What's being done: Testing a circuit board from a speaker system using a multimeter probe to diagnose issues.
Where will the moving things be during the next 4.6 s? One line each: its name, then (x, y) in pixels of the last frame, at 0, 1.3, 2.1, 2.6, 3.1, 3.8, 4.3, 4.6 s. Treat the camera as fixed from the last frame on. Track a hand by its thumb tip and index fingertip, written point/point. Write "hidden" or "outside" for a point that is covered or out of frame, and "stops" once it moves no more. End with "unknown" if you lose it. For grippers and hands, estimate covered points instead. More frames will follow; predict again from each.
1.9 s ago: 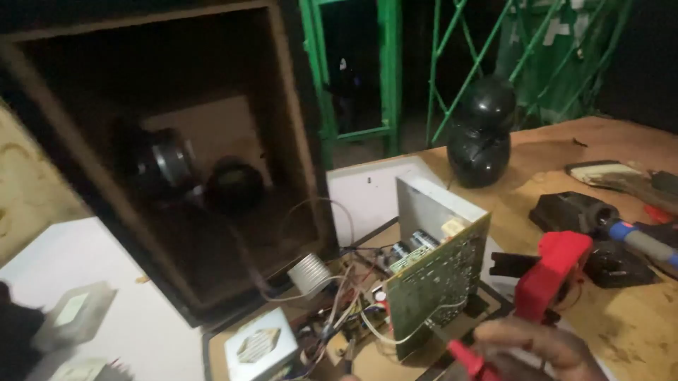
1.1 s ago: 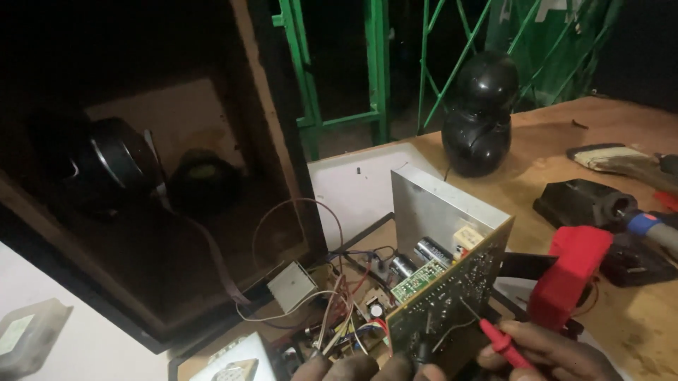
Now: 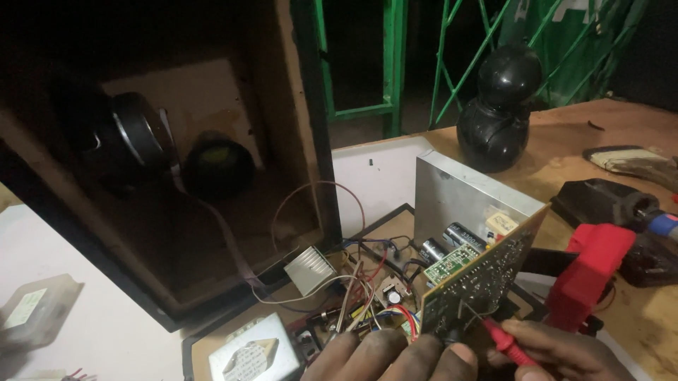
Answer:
red multimeter probe: (511, 348) hidden (566, 364) (564, 360) (571, 362) (570, 366) (572, 371) (578, 374)
black multimeter probe: (453, 339) hidden (458, 338) hidden hidden hidden hidden outside
left hand: (468, 342)/(448, 357) (478, 351)/(468, 349) (477, 349)/(460, 353) (478, 360)/(462, 349) (483, 361)/(466, 352) (480, 359)/(462, 354) (484, 374)/(465, 354) outside/(465, 360)

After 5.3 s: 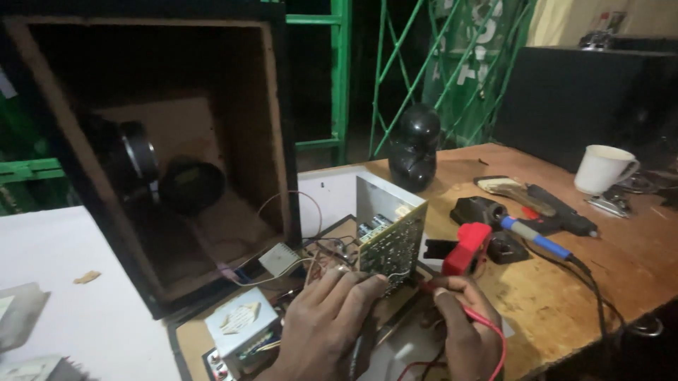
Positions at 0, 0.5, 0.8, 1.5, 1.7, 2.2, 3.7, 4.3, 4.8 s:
red multimeter probe: (453, 303) (456, 308) (451, 306) (303, 360) (269, 376) (253, 376) (373, 304) (412, 310) (406, 305)
black multimeter probe: (360, 333) (364, 347) (365, 347) (92, 250) (75, 245) (93, 233) hidden hidden hidden
open wooden speaker cabinet: (169, 157) (169, 157) (169, 157) (169, 157) (188, 161) (187, 153) (200, 150) stops
amplifier panel with green circuit board: (344, 270) (344, 270) (344, 270) (344, 270) (344, 270) (344, 270) (320, 271) stops
left hand: (382, 303)/(385, 281) (384, 336)/(383, 285) (390, 334)/(389, 287) (134, 225)/(108, 215) (130, 208)/(42, 194) (114, 206)/(59, 192) (311, 291)/(303, 297) (344, 312)/(339, 287) (324, 316)/(339, 288)
right hand: (441, 293)/(429, 289) (441, 296)/(431, 289) (441, 295)/(434, 286) outside/(308, 368) outside outside (383, 329)/(354, 334) (403, 298)/(401, 288) (402, 314)/(389, 283)

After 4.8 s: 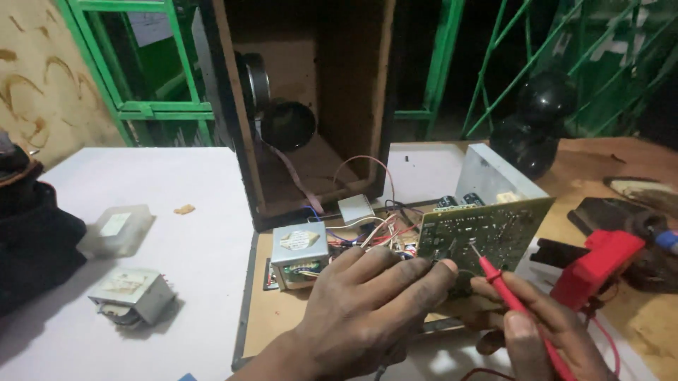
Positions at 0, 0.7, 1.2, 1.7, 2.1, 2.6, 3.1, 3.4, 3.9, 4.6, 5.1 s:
red multimeter probe: (515, 306) (521, 312) (532, 314) (525, 310) (515, 309) (521, 313) (520, 311) stops
left hand: (431, 295)/(450, 266) (445, 292)/(456, 269) (443, 287)/(452, 269) (441, 289)/(451, 272) (444, 290)/(452, 268) (443, 292)/(456, 271) (441, 297)/(455, 271) (442, 295)/(455, 269) stops
right hand: (511, 316)/(493, 275) (517, 311)/(507, 273) (531, 316)/(514, 275) (525, 322)/(511, 279) (513, 321)/(505, 279) (520, 321)/(511, 281) (519, 318)/(514, 276) (517, 316)/(514, 274) (510, 316)/(512, 276) stops

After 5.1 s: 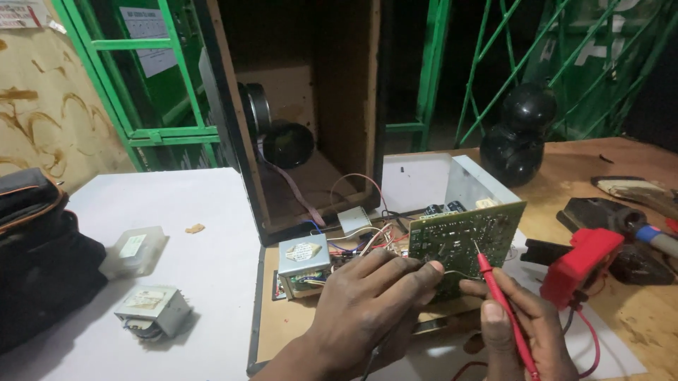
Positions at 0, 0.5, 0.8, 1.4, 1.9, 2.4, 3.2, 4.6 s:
red multimeter probe: (503, 306) (523, 294) (527, 287) (524, 292) (529, 287) stops
black multimeter probe: (400, 317) (400, 319) (401, 315) (399, 318) (401, 318) (401, 317) (398, 327) (407, 333)
left hand: (431, 287)/(440, 267) (430, 286)/(441, 266) (429, 288)/(440, 269) (430, 288)/(440, 269) (430, 288)/(440, 268) (430, 286)/(439, 269) (429, 298)/(436, 286) (436, 311)/(437, 306)
right hand: (494, 308)/(496, 275) (515, 302)/(516, 262) (518, 293)/(523, 251) (519, 294)/(522, 256) (522, 297)/(525, 253) stops

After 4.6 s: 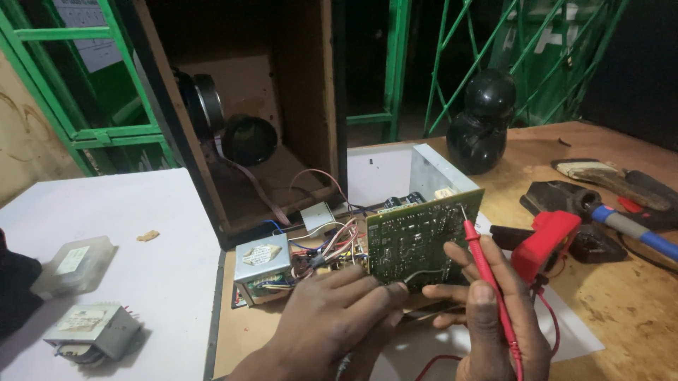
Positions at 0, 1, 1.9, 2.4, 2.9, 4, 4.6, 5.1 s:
black multimeter probe: (367, 337) hidden hidden hidden hidden (385, 300) (378, 285) (378, 283)
left hand: (396, 312)/(398, 305) (408, 334)/(415, 325) unknown

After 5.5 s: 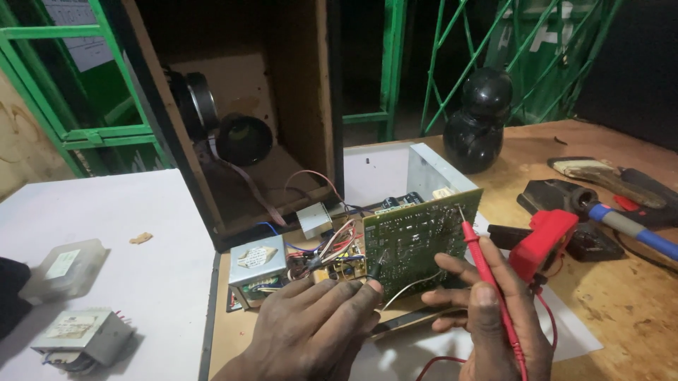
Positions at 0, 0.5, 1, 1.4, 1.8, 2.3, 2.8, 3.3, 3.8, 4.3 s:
red multimeter probe: (487, 278) (506, 282) (497, 277) (496, 278) (496, 278) (495, 278) (495, 279) (494, 278) (494, 277) (504, 287)
black multimeter probe: (375, 278) (372, 278) (373, 276) (372, 275) (371, 276) (366, 287) (361, 325) stops
left hand: (380, 313)/(378, 288) (376, 311)/(376, 286) (375, 311)/(378, 284) (375, 311)/(376, 286) (374, 311)/(376, 287) (380, 321)/(373, 295) (376, 317)/(363, 327) (376, 320)/(371, 314) stops
right hand: (485, 290)/(488, 240) (504, 290)/(506, 245) (496, 287)/(495, 240) (495, 288)/(495, 241) (494, 288)/(495, 241) (493, 287)/(493, 241) (494, 290)/(494, 240) (494, 289)/(493, 239) (492, 287)/(493, 239) (496, 291)/(491, 253)

